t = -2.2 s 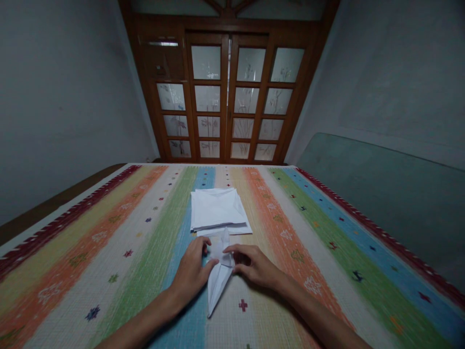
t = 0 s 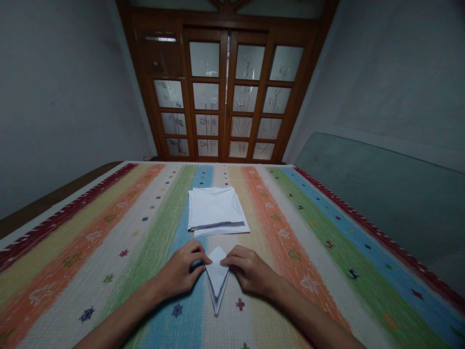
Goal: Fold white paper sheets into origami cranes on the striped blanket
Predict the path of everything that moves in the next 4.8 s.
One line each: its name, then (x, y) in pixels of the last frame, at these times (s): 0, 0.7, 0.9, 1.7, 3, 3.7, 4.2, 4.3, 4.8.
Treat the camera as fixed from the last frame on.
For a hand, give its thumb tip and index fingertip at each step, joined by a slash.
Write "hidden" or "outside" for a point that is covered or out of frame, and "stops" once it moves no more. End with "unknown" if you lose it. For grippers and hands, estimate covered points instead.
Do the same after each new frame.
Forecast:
partly folded white paper crane: (217, 274) (218, 275) (218, 275) (218, 274) (218, 267) (218, 270) (220, 259) stops
left hand: (204, 266)/(211, 267) (206, 272)/(212, 273) (206, 274)/(212, 273) (206, 269)/(214, 264) (212, 265)/(210, 248) (211, 262)/(210, 254) (212, 252)/(210, 252) (210, 250)/(208, 251) (204, 253)/(209, 252)
right hand: (231, 268)/(220, 268) (229, 269)/(225, 273) (231, 273)/(223, 273) (227, 274)/(221, 266) (228, 263)/(227, 249) (227, 264)/(224, 254) (228, 253)/(226, 246) (228, 252)/(227, 248) (234, 249)/(231, 249)

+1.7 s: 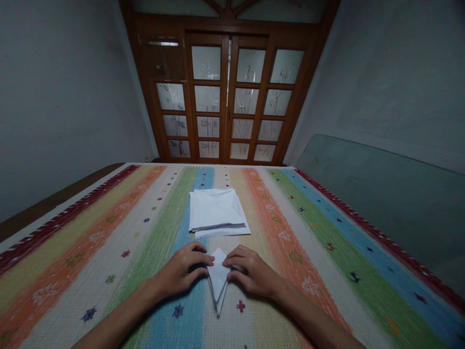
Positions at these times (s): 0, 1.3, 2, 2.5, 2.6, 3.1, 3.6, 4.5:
partly folded white paper crane: (219, 275) (219, 269) (218, 272) (221, 261) stops
left hand: (207, 271)/(215, 266) (213, 267)/(211, 250) (211, 264)/(211, 256) (213, 254)/(211, 254) (211, 251)/(208, 253) (205, 254)/(209, 254) (211, 252)/(209, 252) (207, 254)/(209, 251)
right hand: (227, 276)/(221, 268) (229, 264)/(228, 251) (227, 266)/(225, 255) (229, 255)/(227, 248) (229, 254)/(227, 250) (235, 251)/(231, 251) (229, 253)/(229, 253) (234, 253)/(231, 252)

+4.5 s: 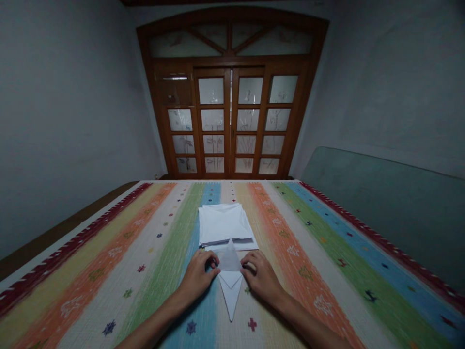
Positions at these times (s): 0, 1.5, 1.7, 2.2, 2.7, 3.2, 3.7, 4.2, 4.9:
partly folded white paper crane: (230, 275) (232, 262) stops
left hand: (217, 269)/(218, 267) (218, 265)/(226, 260) (219, 267)/(230, 263) (224, 272)/(229, 266) (228, 275)/(231, 273) (226, 275)/(234, 269) (223, 268)/(229, 263) (223, 264)/(226, 263) (227, 270)/(227, 273)
right hand: (243, 269)/(240, 268) (244, 265)/(235, 263) (243, 269)/(233, 263) (243, 269)/(233, 263) (245, 269)/(232, 266) (241, 280)/(234, 272) (245, 274)/(242, 276) (241, 273)/(242, 275) (242, 267)/(239, 261)

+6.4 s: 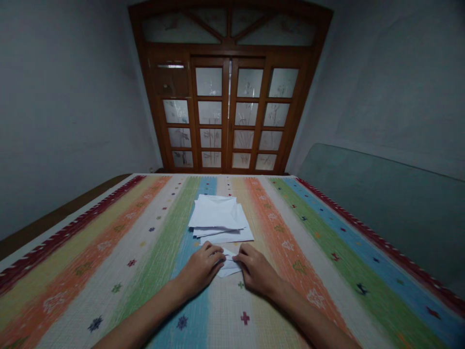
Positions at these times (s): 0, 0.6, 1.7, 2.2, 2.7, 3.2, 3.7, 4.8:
right hand: (241, 264)/(233, 264) (238, 265)/(234, 268) (235, 262)/(234, 263) (235, 263)/(233, 263) (233, 266)/(234, 259) (224, 280)/(221, 254) (222, 286)/(221, 256) (232, 264)/(230, 254)

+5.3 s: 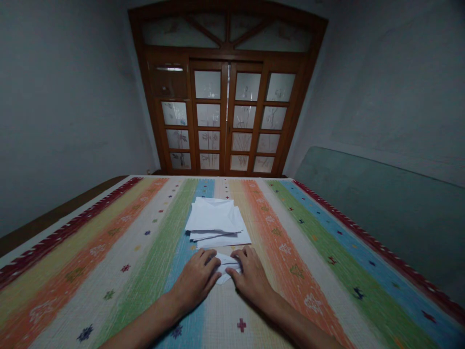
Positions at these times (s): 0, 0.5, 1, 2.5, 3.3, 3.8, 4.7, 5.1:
left hand: (218, 272)/(221, 267) (217, 272)/(220, 262) (210, 266)/(215, 256) (217, 283)/(222, 278) (217, 271)/(219, 271) (212, 264)/(217, 262) (216, 265)/(221, 265) (215, 267)/(223, 266)
right hand: (231, 269)/(231, 259) (232, 272)/(230, 262) (237, 266)/(229, 263) (240, 282)/(223, 274) (232, 276)/(229, 273) (232, 265)/(230, 268) (233, 266)/(228, 259) (232, 266)/(225, 261)

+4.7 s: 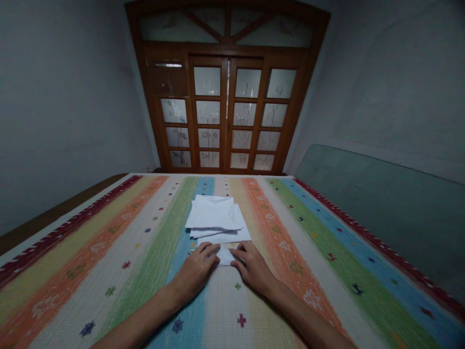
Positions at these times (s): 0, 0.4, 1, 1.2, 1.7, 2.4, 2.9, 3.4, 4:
left hand: (216, 261)/(221, 262) (215, 264)/(223, 262) (212, 263)/(225, 255) (212, 263)/(225, 255) (210, 263)/(223, 255) (221, 284)/(229, 255) (218, 281)/(227, 253) (216, 273)/(225, 254) (214, 263)/(219, 261)
right hand: (233, 262)/(228, 255) (232, 263)/(225, 257) (234, 262)/(225, 258) (236, 266)/(221, 257) (237, 266)/(223, 261) (235, 273)/(221, 257) (226, 286)/(223, 257) (225, 282)/(224, 255) (230, 268)/(222, 256)

